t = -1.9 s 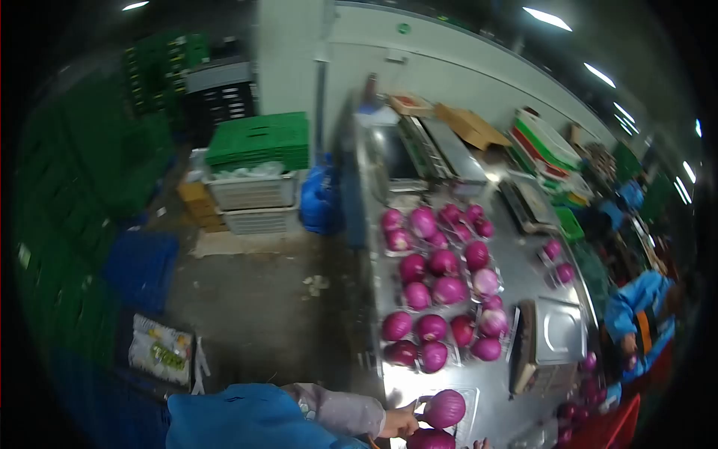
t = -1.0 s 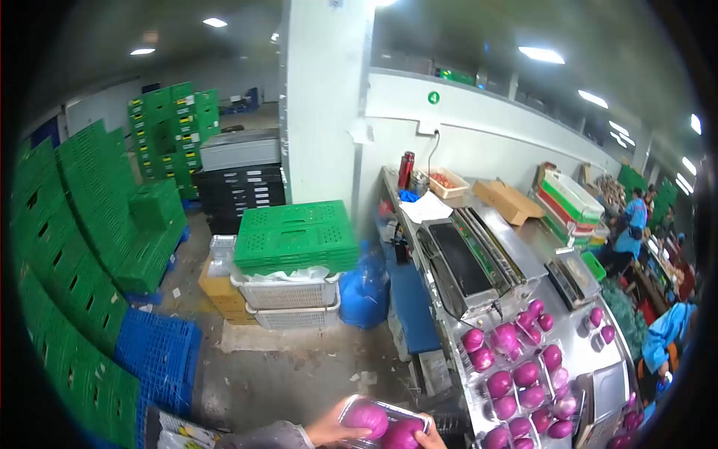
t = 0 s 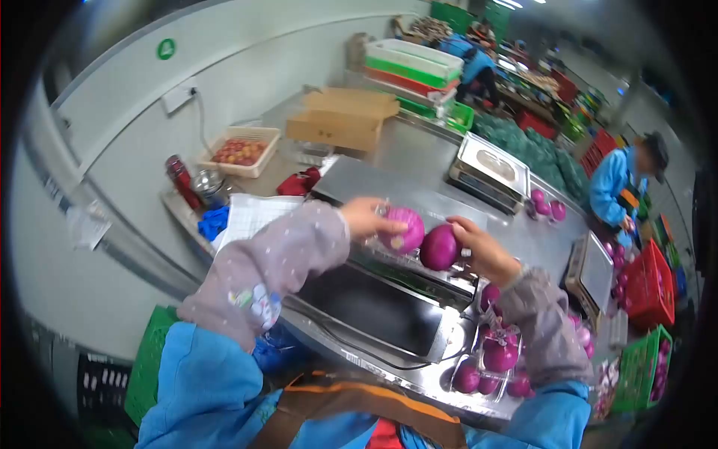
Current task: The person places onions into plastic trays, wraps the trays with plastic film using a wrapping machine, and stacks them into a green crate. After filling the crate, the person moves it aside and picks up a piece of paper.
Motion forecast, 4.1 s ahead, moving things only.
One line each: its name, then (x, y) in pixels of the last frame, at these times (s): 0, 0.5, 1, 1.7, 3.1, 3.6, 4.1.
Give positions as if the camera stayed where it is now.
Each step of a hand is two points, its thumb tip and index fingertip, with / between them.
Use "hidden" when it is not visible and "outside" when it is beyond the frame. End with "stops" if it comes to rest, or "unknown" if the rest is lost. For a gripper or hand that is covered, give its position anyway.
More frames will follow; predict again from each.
clear tray with two large red onions: (421, 239) (415, 200) (426, 200) (426, 200) (377, 297) (376, 292) (370, 317)
clear plastic wrapping film: (383, 249) (383, 249) (383, 249) (407, 213) (376, 231) stops
left hand: (406, 231)/(391, 214) (405, 191)/(395, 188) (373, 193)/(377, 187) (331, 172)/(342, 184) (364, 275)/(341, 292) (323, 266)/(323, 277) (365, 300)/(370, 298)
right hand: (455, 226)/(450, 222) (439, 193)/(440, 196) (475, 228)/(473, 221) (522, 245)/(520, 250) (412, 305)/(416, 328) (437, 316)/(430, 327) (394, 299)/(383, 311)

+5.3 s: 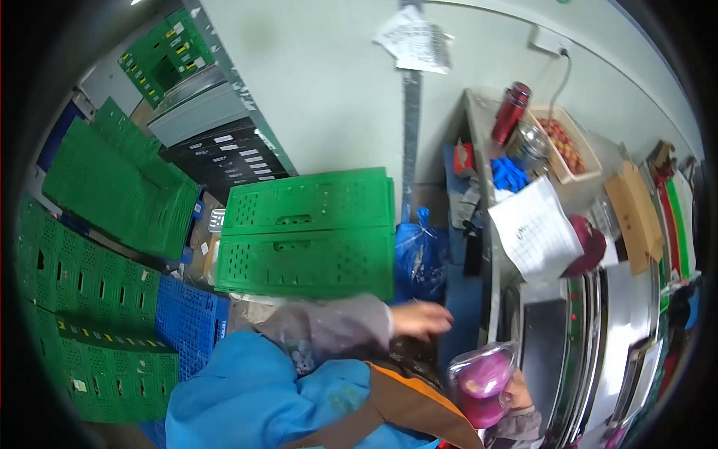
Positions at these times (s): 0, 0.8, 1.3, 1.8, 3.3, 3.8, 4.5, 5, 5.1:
clear tray with two large red onions: (482, 385) (391, 238) (357, 198) (292, 213) (264, 207) hidden hidden hidden hidden
green folding crate with yellow latches: (306, 233) (263, 188) (264, 206) (271, 220) (283, 224) (301, 217) (362, 178) stops
left hand: (439, 324)/(440, 323) (273, 166)/(274, 156) (295, 249)/(295, 230) (264, 276)/(272, 264) (252, 211)/(251, 208) (244, 198)/(243, 185) outside outside outside
right hand: (505, 387)/(487, 357) (377, 229)/(349, 209) (346, 187)/(327, 188) (296, 193)/(297, 199) (357, 248)/(357, 246) (360, 251)/(361, 245) unknown

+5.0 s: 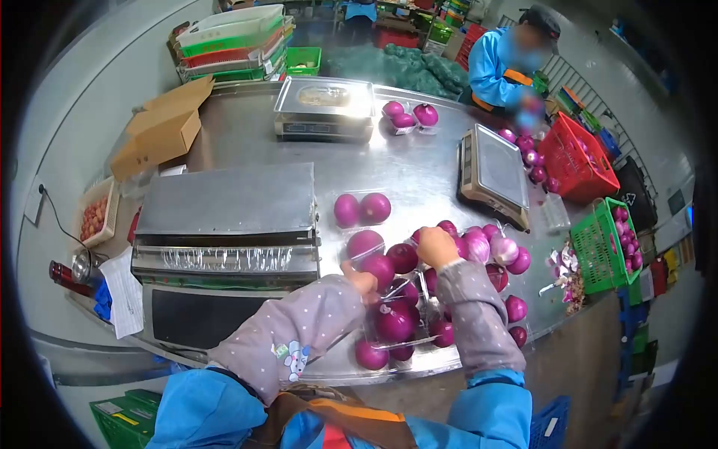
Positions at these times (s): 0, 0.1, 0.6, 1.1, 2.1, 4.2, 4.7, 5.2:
clear tray with two red onions: (371, 260) (372, 259) (248, 201) (207, 200) (236, 202) (250, 339) (195, 385) (165, 378)
clear plastic wrapping film: (228, 259) (228, 259) (228, 259) (228, 259) (248, 226) (220, 257) stops
left hand: (372, 286)/(350, 265) (371, 287)/(351, 261) (217, 207)/(226, 169) (160, 229)/(171, 206) (205, 178)/(213, 180) (225, 319)/(235, 323) (208, 397)/(237, 368) (144, 384)/(152, 367)
right hand: (424, 244)/(421, 240) (416, 244)/(417, 242) (300, 196)/(304, 191) (286, 210)/(276, 202) (255, 183)/(262, 177) (269, 312)/(259, 305) (193, 369)/(180, 333) (156, 378)/(149, 351)

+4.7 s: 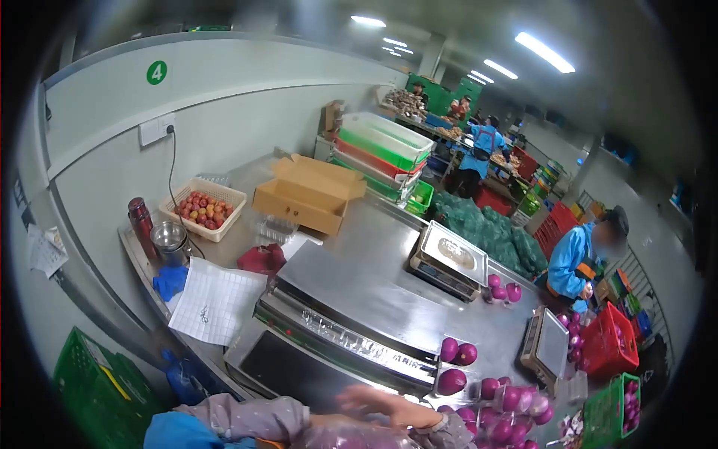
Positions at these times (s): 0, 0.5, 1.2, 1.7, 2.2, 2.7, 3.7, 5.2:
clear tray with two red onions: (348, 434) (267, 424) hidden hidden hidden hidden hidden hidden
clear tray with one red onion: (460, 432) (460, 432) (460, 432) (460, 432) (460, 432) (455, 433) (386, 307) (385, 312)
green folding crate with yellow latches: (101, 393) (101, 393) hidden (106, 376) stops
clear plastic wrapping film: (353, 338) (353, 338) (353, 338) (353, 338) (353, 338) (353, 338) (353, 338) (370, 339)
left hand: (372, 445)/(394, 429) (247, 410)/(244, 394) unknown
right hand: (368, 422)/(346, 391) (292, 417)/(283, 390) (126, 448)/(127, 444) outside (499, 444)/(500, 443) (483, 445)/(485, 440) (421, 331)/(423, 326) (414, 299)/(397, 322)

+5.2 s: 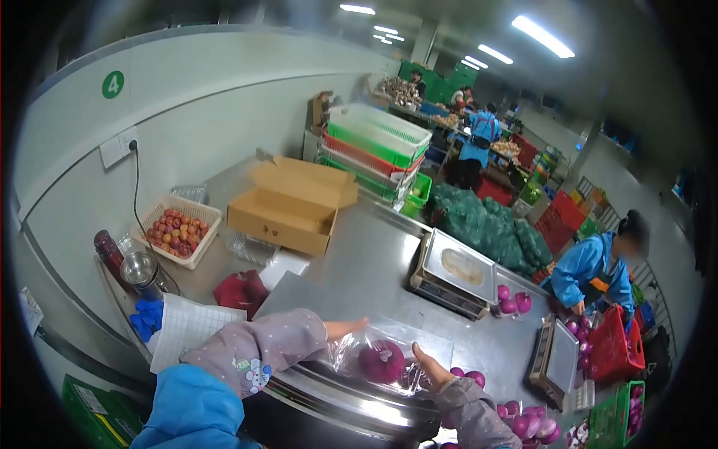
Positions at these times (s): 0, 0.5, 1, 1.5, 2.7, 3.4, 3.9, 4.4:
clear tray with one red onion: (381, 360) (336, 448) outside outside outside outside hidden hidden
clear plastic wrapping film: (365, 387) (343, 389) stops
left hand: (368, 318)/(356, 338) (319, 421)/(298, 436) (279, 427)/(277, 434) (301, 420)/(295, 422) outside outside unknown
right hand: (416, 345)/(396, 367) (371, 442)/(365, 447) outside (358, 440)/(357, 439) outside outside unknown

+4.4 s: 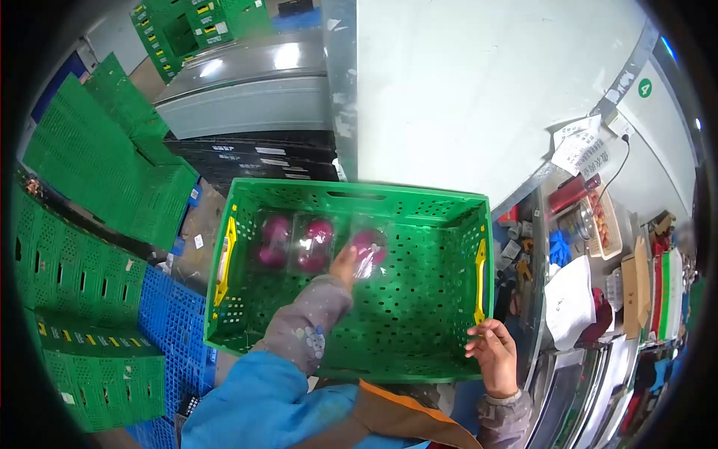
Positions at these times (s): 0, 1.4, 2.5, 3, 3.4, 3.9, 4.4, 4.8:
clear tray with two red onions: hidden outside (605, 417) (605, 417) (594, 415) (585, 425) (538, 438) (536, 439)
green folding crate with yellow latches: (353, 281) (456, 243) stops
clear plastic wrapping film: (573, 410) (573, 410) (573, 410) (581, 420) (578, 415) (580, 426) (593, 411) (593, 411)
left hand: (352, 247)/(353, 242) outside (609, 384)/(613, 388) (607, 386)/(603, 389) (611, 391)/(610, 389) (611, 403)/(591, 400) (565, 419)/(558, 415) (571, 395)/(564, 398)
right hand: (491, 330)/(484, 325) outside outside outside (597, 430)/(596, 428) (593, 438)/(579, 436) outside outside

